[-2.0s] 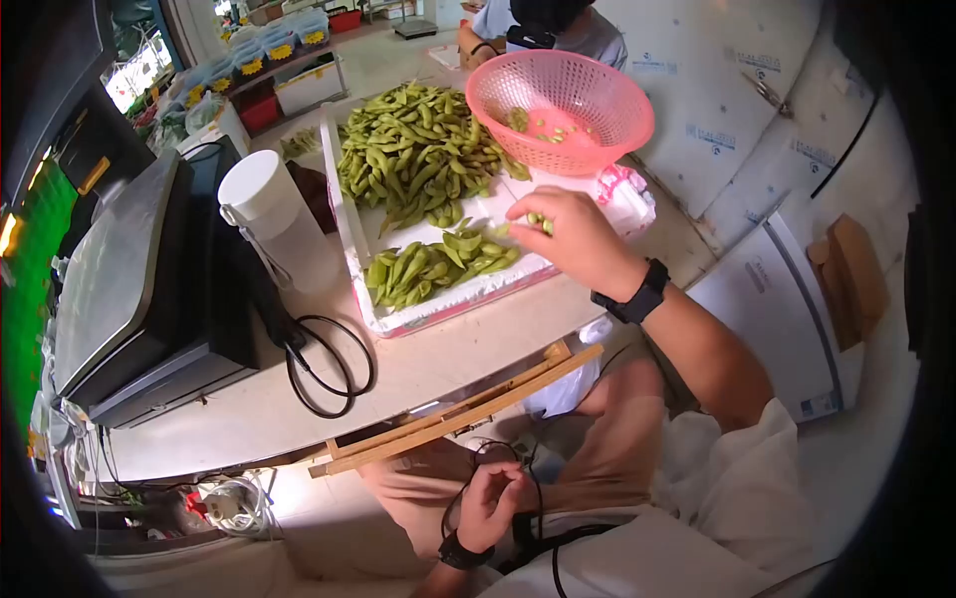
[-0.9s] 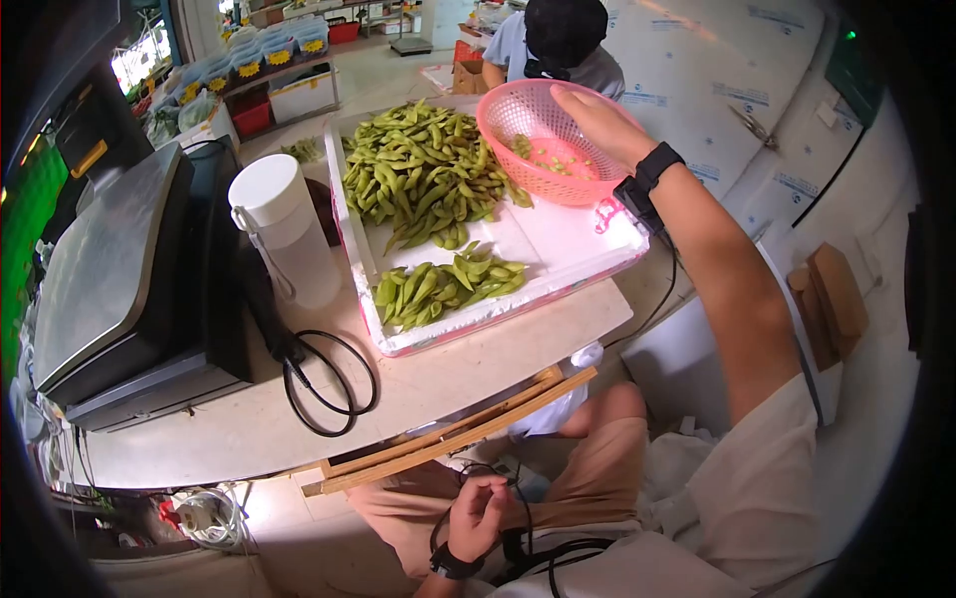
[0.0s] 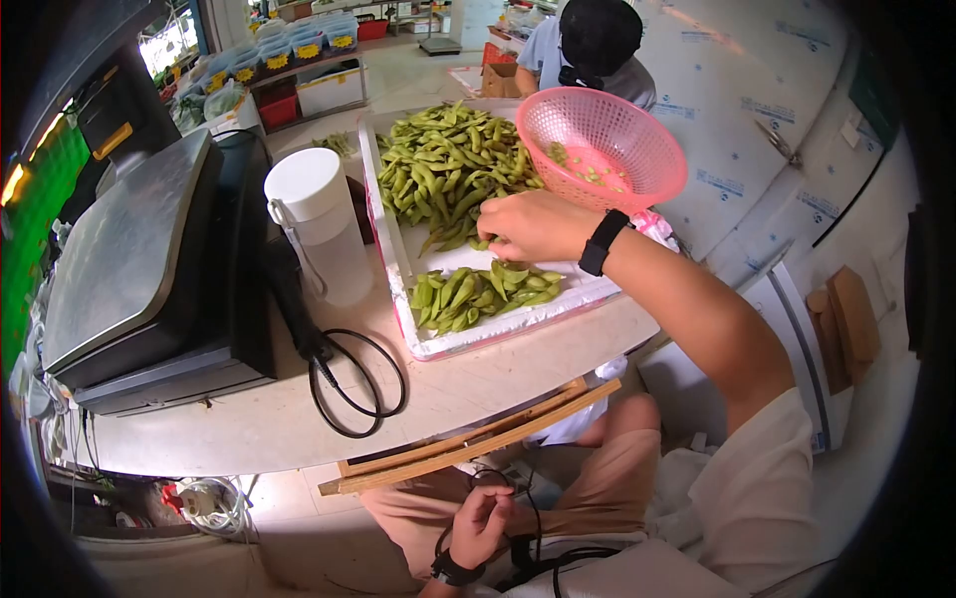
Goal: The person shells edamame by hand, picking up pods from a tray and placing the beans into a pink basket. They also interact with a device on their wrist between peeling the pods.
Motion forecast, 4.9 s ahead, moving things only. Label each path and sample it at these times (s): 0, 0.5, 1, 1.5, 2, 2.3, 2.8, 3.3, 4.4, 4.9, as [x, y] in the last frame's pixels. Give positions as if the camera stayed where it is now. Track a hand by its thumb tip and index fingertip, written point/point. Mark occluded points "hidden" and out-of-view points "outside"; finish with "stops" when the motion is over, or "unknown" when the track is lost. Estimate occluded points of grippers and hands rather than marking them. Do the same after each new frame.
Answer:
green edamame pod: [484, 242] [552, 310] [570, 498] [596, 500] [597, 502] [595, 492] [584, 496] [596, 502] [600, 313] hidden
left hand: [506, 504]/[508, 493] [508, 507]/[508, 496] [566, 510]/[564, 495] [591, 511]/[592, 499] [593, 510]/[597, 498] [594, 501]/[587, 489] [576, 498]/[577, 496] [583, 508]/[588, 510] [540, 504]/[550, 496] [514, 509]/[525, 500]
right hand: [497, 249]/[496, 239] [566, 324]/[556, 313] [582, 506]/[579, 493] [608, 502]/[606, 498] [602, 503]/[606, 500] [602, 490]/[604, 485] [593, 502]/[598, 497] [599, 509]/[601, 503] [616, 306]/[613, 309] [538, 231]/[544, 227]

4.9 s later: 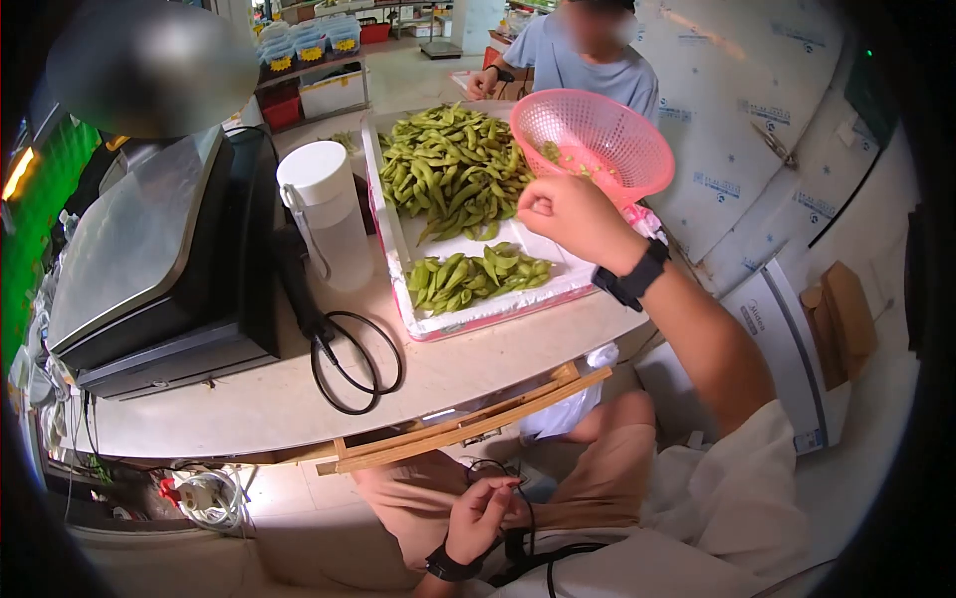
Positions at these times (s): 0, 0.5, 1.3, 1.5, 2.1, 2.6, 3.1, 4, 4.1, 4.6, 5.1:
long green edamame pod: hidden [496, 189] [538, 473] [538, 468] [553, 468] [560, 468] [562, 471] [557, 472] [555, 472] [564, 475] [555, 477]
left hand: [506, 491]/[518, 482] [499, 492]/[510, 484] [543, 490]/[546, 468] [553, 480]/[554, 469] [567, 483]/[564, 472] [575, 484]/[567, 469] [570, 487]/[567, 476] [557, 486]/[557, 475] [554, 484]/[553, 475] [556, 488]/[559, 486] [551, 491]/[553, 479]
right hand: [528, 218]/[533, 215] [502, 199]/[514, 197] [572, 489]/[572, 473] [571, 492]/[577, 479] [575, 487]/[575, 487] [576, 481]/[581, 479] [577, 485]/[582, 481] [572, 484]/[561, 476] stops

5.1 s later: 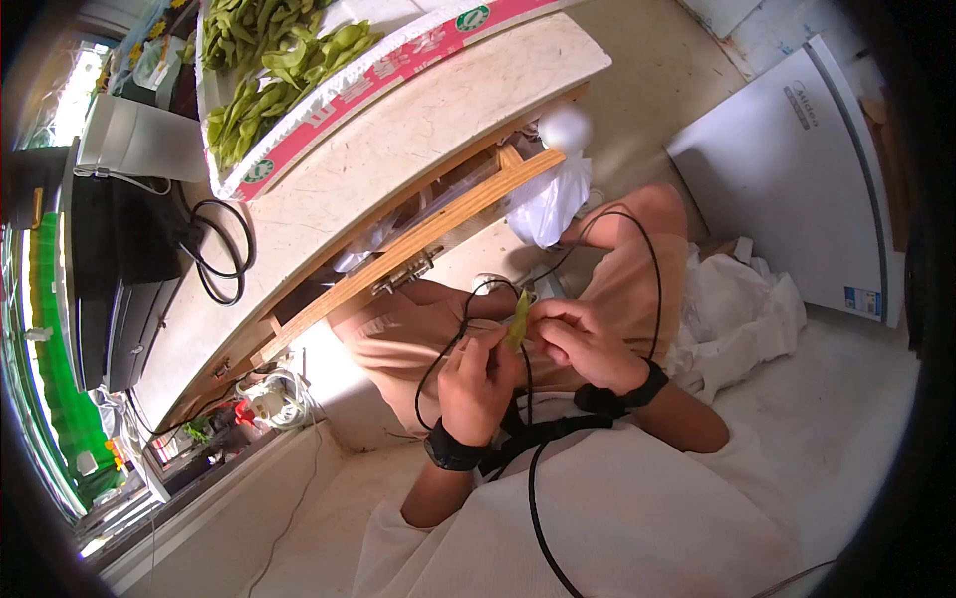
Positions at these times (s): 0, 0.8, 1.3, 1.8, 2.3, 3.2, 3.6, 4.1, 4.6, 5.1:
long green edamame pod: [518, 321] [516, 325] [521, 331] [521, 341] [484, 340] [386, 4] stops
green edamame pod: hidden hidden hidden hidden hidden hidden hidden hidden [396, 346] [483, 337]
handful of shelled edamame beans: hidden hidden hidden hidden [555, 314] outside outside hidden hidden hidden
left hand: [501, 349]/[500, 332] [473, 341]/[487, 343] [499, 346]/[501, 336] [499, 350]/[496, 339] [446, 344]/[459, 343] [414, 348]/[443, 341] [407, 347]/[426, 339] [392, 365]/[408, 353] [400, 372]/[407, 339] [485, 357]/[480, 346]
right hand: [538, 327]/[526, 326] [531, 338]/[525, 338] [522, 348]/[509, 341] [541, 327]/[525, 338] [528, 324]/[522, 323] outside [276, 2]/outside outside [418, 376]/[420, 371] [523, 346]/[520, 334]

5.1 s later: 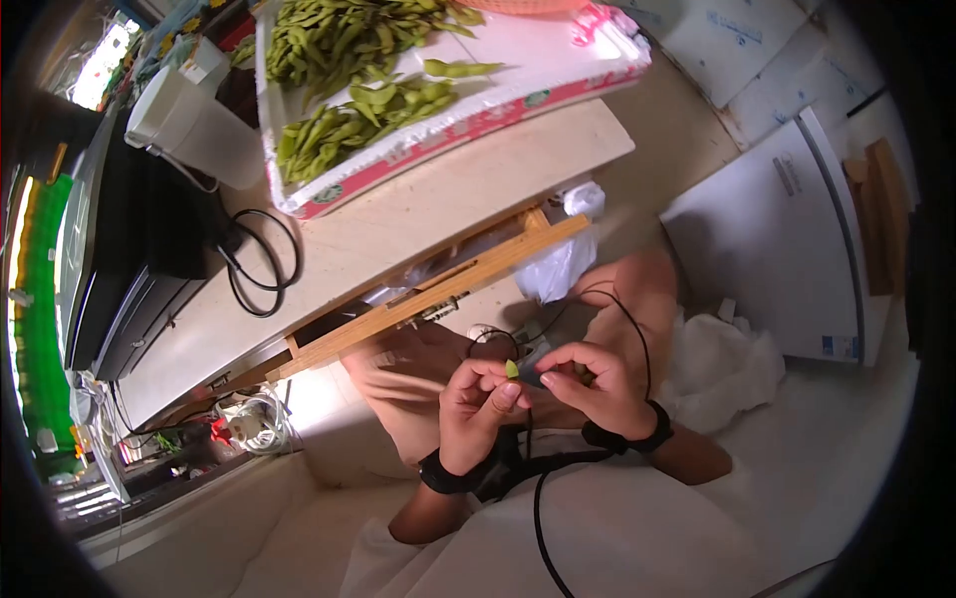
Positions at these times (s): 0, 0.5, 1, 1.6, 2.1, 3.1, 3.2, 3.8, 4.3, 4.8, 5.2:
green edamame pod: [512, 369] [535, 378] [528, 378] [531, 378] [535, 377] [524, 369] [527, 374] [538, 387] [518, 369] [528, 393] [530, 379]
handful of shelled edamame beans: hidden [574, 383] [567, 384] [570, 383] [564, 380] [579, 368] [576, 368] [564, 370] [554, 371] [558, 384] [559, 378]
left hand: [514, 387]/[509, 377] [530, 394]/[521, 392] [521, 392]/[513, 394] [526, 393]/[516, 396] [522, 391]/[519, 396] [517, 385]/[504, 375] [521, 387]/[505, 380] [531, 403]/[515, 393] [514, 389]/[503, 374] [515, 383]/[514, 381] [518, 377]/[518, 372]
right hand: [547, 378]/[544, 368] [546, 393]/[546, 391] [543, 393]/[538, 392] [546, 391]/[542, 393] [538, 393]/[545, 391] [547, 369]/[545, 362] [549, 377]/[542, 363] [550, 371]/[543, 375] [533, 376]/[528, 376] [535, 394]/[541, 392] [538, 383]/[547, 384]

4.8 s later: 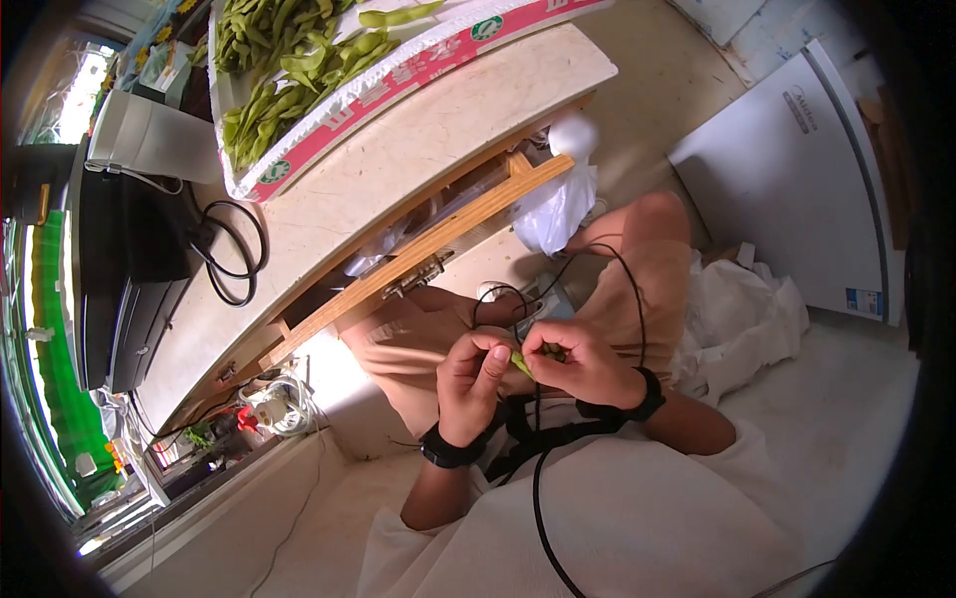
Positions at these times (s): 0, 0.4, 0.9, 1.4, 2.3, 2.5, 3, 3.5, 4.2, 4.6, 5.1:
green edamame pod: [520, 362] [521, 346] [526, 344] [515, 340] [524, 341] [505, 332] [502, 340] [378, 13] hidden hidden hidden
handful of shelled edamame beans: [553, 350] [554, 343] [565, 332] [555, 352] [561, 343] [557, 334] [560, 319] outside hidden hidden [431, 280]
green edamame pod: hidden hidden hidden hidden hidden hidden hidden hidden hidden [300, 49] [392, 296]
left hand: [504, 351]/[504, 348] [508, 344]/[508, 338] [516, 349]/[515, 332] [509, 348]/[507, 333] [510, 348]/[503, 332] [487, 343]/[482, 331] [479, 347]/[481, 330] [464, 357]/[476, 334] [436, 353]/[450, 330] [427, 354]/[443, 341] [424, 358]/[433, 335]
right hand: [526, 363]/[534, 360] [531, 350]/[541, 350] [539, 341]/[543, 340] [523, 362]/[531, 351] [539, 346]/[540, 344] [545, 342]/[543, 358] [526, 334]/[524, 335] [415, 1]/[425, 10] [300, 36]/[318, 23] [311, 33]/[327, 21] [402, 310]/[382, 294]

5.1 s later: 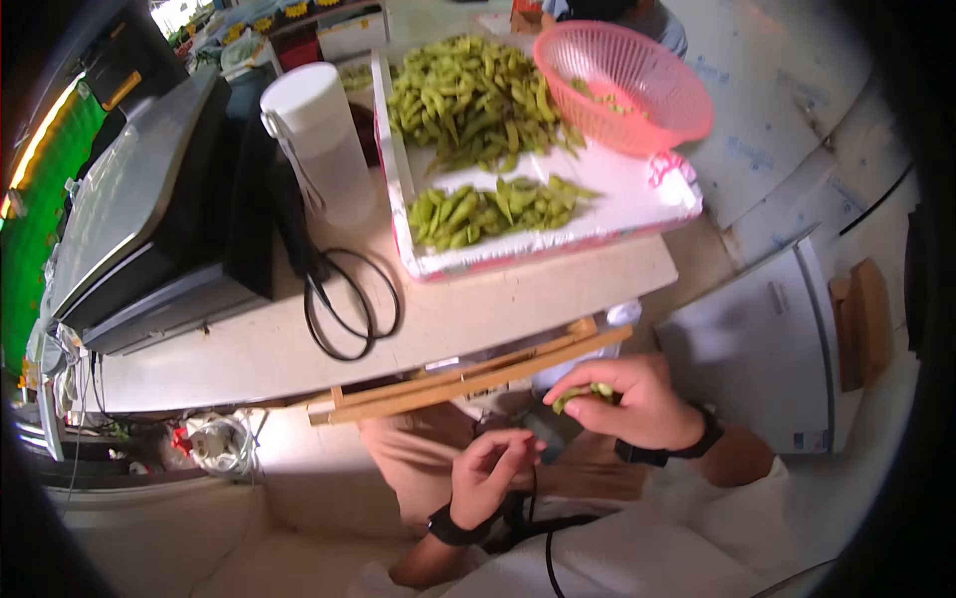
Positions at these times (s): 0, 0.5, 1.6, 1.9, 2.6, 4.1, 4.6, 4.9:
handful of shelled edamame beans: [603, 390] [623, 434] [616, 446] [620, 446] [612, 441] [685, 307] [580, 135] hidden
green edamame pod: [568, 396] [581, 442] [580, 447] [582, 444] [584, 445] [642, 301] hidden hidden
left hand: [518, 449]/[527, 433] [575, 450]/[572, 441] [576, 462]/[574, 456] [578, 461]/[574, 455] [583, 459]/[579, 455] [565, 458]/[556, 427] [508, 460]/[499, 435] [489, 458]/[483, 434]
right hand: [575, 406]/[557, 394] [596, 441]/[590, 431] [592, 453]/[590, 449] [597, 452]/[593, 450] [589, 452]/[590, 449] [654, 312]/[653, 308] [549, 150]/[564, 155] [512, 152]/[526, 146]

